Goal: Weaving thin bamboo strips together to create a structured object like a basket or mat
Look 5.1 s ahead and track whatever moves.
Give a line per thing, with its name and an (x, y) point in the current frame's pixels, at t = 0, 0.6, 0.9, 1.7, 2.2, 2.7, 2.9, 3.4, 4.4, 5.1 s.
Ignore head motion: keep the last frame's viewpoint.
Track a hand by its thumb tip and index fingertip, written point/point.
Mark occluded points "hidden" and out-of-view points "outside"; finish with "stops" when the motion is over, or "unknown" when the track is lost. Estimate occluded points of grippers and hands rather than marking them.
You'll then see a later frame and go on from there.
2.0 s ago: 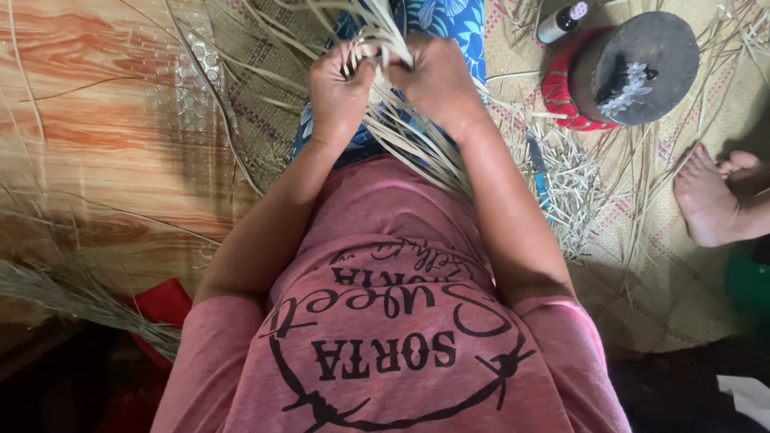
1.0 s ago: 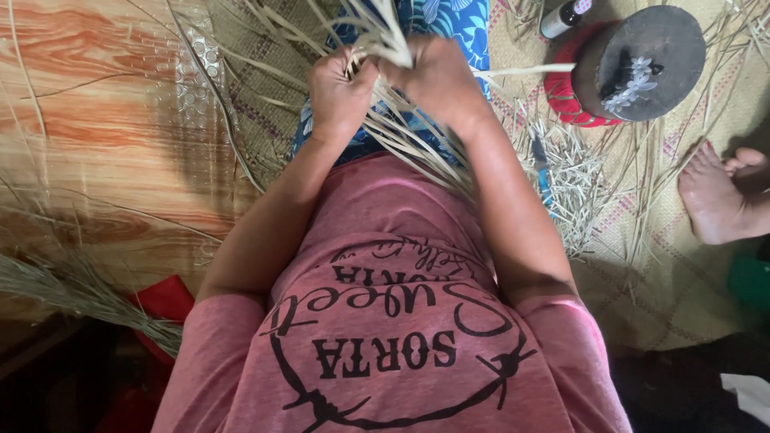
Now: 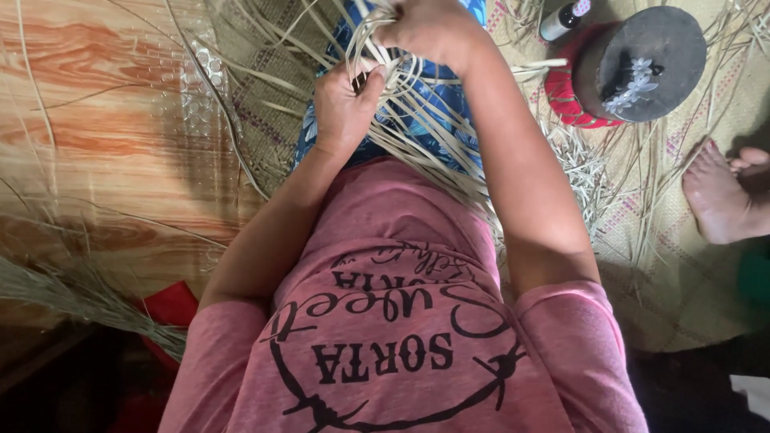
partly woven bamboo strips: (385, 72) (379, 76) (382, 73) (385, 62) (365, 86) (358, 90) (357, 90) (356, 92) (353, 90) (362, 83)
left hand: (378, 74)/(380, 76) (376, 57)/(376, 48) (385, 59)/(384, 51) (381, 58)/(378, 49) outside (324, 100)/(332, 87) (325, 103)/(327, 83) (338, 110)/(343, 105) (333, 106)/(321, 100) (336, 91)/(336, 92)
right hand: (385, 43)/(392, 32) (397, 74)/(402, 72) (388, 84)/(378, 65) (383, 119)/(419, 75) (386, 137)/(394, 127) (393, 99)/(386, 92) (391, 90)/(379, 93) (380, 101)/(374, 113) (367, 113)/(372, 115) (366, 99)/(370, 109)

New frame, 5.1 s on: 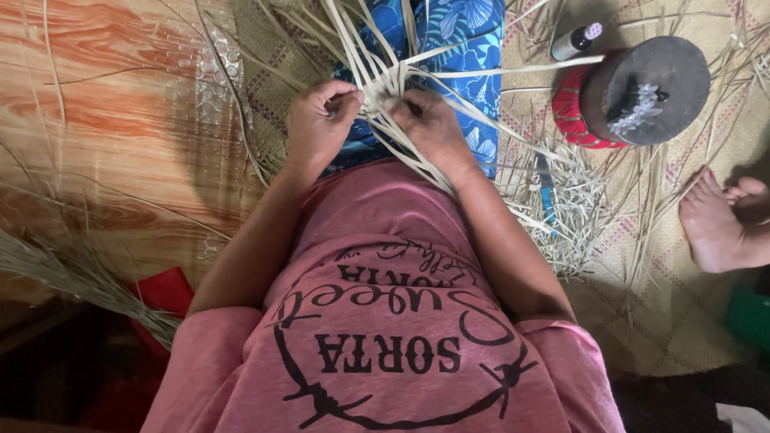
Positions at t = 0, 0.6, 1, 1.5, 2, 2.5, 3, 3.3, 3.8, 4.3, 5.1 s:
partly woven bamboo strips: (384, 89) (389, 84) (397, 87) (400, 90) (400, 89) (391, 85) (391, 89) (387, 91) stops
left hand: (358, 95)/(358, 96) (401, 61)/(396, 54) (405, 65)/(402, 67) (404, 71)/(406, 69) (398, 65)/(391, 79) (368, 43)/(377, 57) (362, 54)/(365, 63) (362, 55)/(360, 68) (363, 56)/(363, 64) (364, 56)/(364, 64) (375, 48)/(372, 53)
right hand: (387, 105)/(388, 115) (425, 83)/(414, 81) (424, 65)/(420, 66) (428, 67)/(424, 66) (431, 86)/(432, 85) (394, 134)/(408, 90) (419, 106)/(412, 97) (404, 93)/(398, 97) (392, 100)/(396, 110) (389, 109)/(392, 115) (384, 119)/(384, 117)

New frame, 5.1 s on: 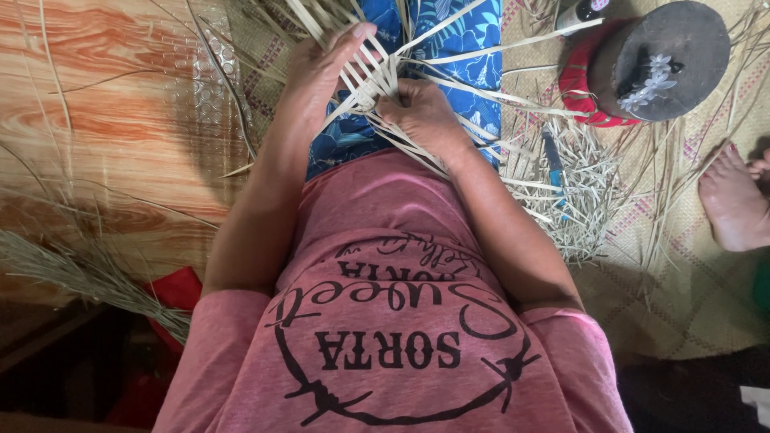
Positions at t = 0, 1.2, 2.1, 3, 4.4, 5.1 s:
left hand: (360, 35)/(360, 40) outside (351, 43)/(350, 67) (342, 52)/(347, 61) (367, 144)/(369, 129) (355, 116)/(357, 108)
right hand: (376, 109)/(376, 107) (380, 128)/(384, 119) (418, 84)/(419, 67) (381, 157)/(421, 79) (374, 118)/(397, 95) (374, 114)/(368, 116)

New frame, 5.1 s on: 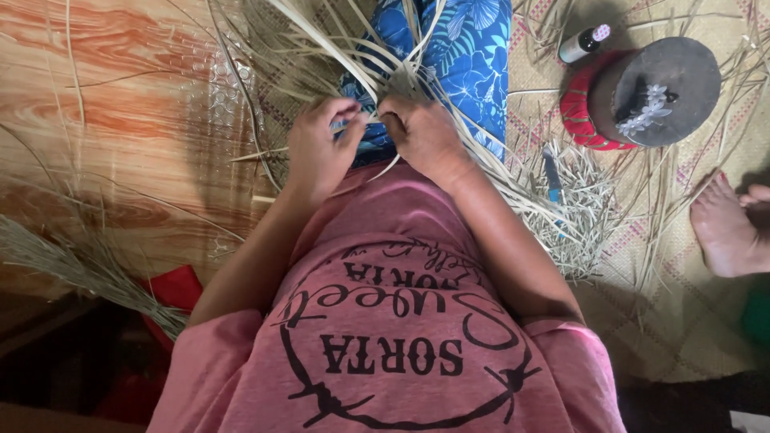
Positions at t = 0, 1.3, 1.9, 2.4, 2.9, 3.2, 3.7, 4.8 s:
partly woven bamboo strips: (397, 91) (411, 94) (415, 98) (401, 100) (396, 93) (394, 93) (380, 88) (391, 94)
left hand: (366, 120)/(368, 113) (387, 114)/(385, 119) (389, 119)/(391, 118) (388, 115)/(378, 78) (371, 19)/outside (325, 142)/(321, 133) (365, 87)/(358, 86) (376, 102)/(379, 92)
right hand: (385, 120)/(378, 122) (650, 153)/(652, 132) (401, 148)/(446, 90) (446, 119)/(446, 109) (443, 116)/(435, 92) (436, 112)/(430, 89) (416, 123)/(413, 83) (419, 80)/(416, 77)

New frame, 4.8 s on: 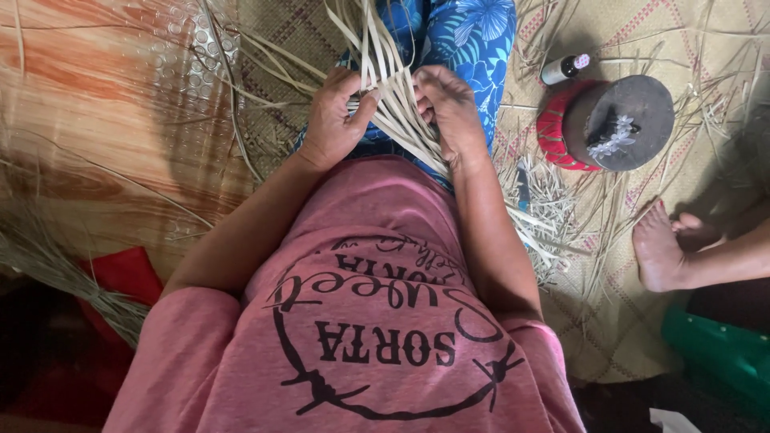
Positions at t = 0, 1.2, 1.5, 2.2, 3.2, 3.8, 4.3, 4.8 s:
partly woven bamboo strips: (390, 89) (386, 91) (389, 90) (391, 77) (410, 57) stops
left hand: (376, 94)/(380, 85) (355, 76)/(370, 67) (370, 80)/(372, 74) (361, 62)/(361, 79) (357, 70)/(352, 66) (354, 50)/(359, 50) (353, 50)/(360, 53) (369, 59)/(370, 58)
right hand: (417, 80)/(414, 77) (395, 106)/(395, 95) (399, 100)/(397, 93) (395, 92)/(395, 90) (415, 106)/(432, 80) (413, 105)/(435, 68) stops

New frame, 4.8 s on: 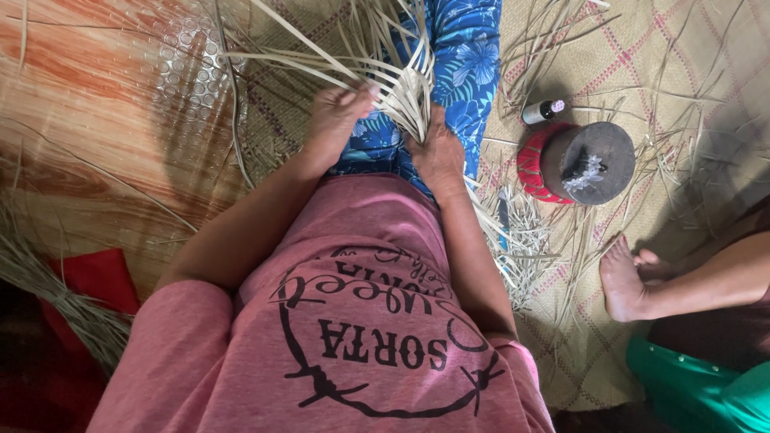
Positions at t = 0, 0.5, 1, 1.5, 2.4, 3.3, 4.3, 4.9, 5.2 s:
partly woven bamboo strips: (407, 91) (406, 93) (406, 92) (409, 92) (468, 75) (461, 74) (457, 77) (462, 76) (464, 76)
left hand: (373, 91)/(373, 90) (376, 107)/(381, 104) (383, 88)/(372, 117) (388, 90)/(384, 103) (421, 97)/(425, 83) (440, 87)/(443, 84) (470, 61)/(473, 49) (460, 74)/(483, 45) (459, 75)/(479, 43)
right hand: (406, 135)/(428, 108) (393, 137)/(420, 114) (395, 134)/(419, 113) (394, 142)/(435, 97) (460, 129)/(444, 122) (443, 124)/(429, 120) (447, 125)/(434, 118) (455, 124)/(437, 116) (455, 124)/(439, 115)

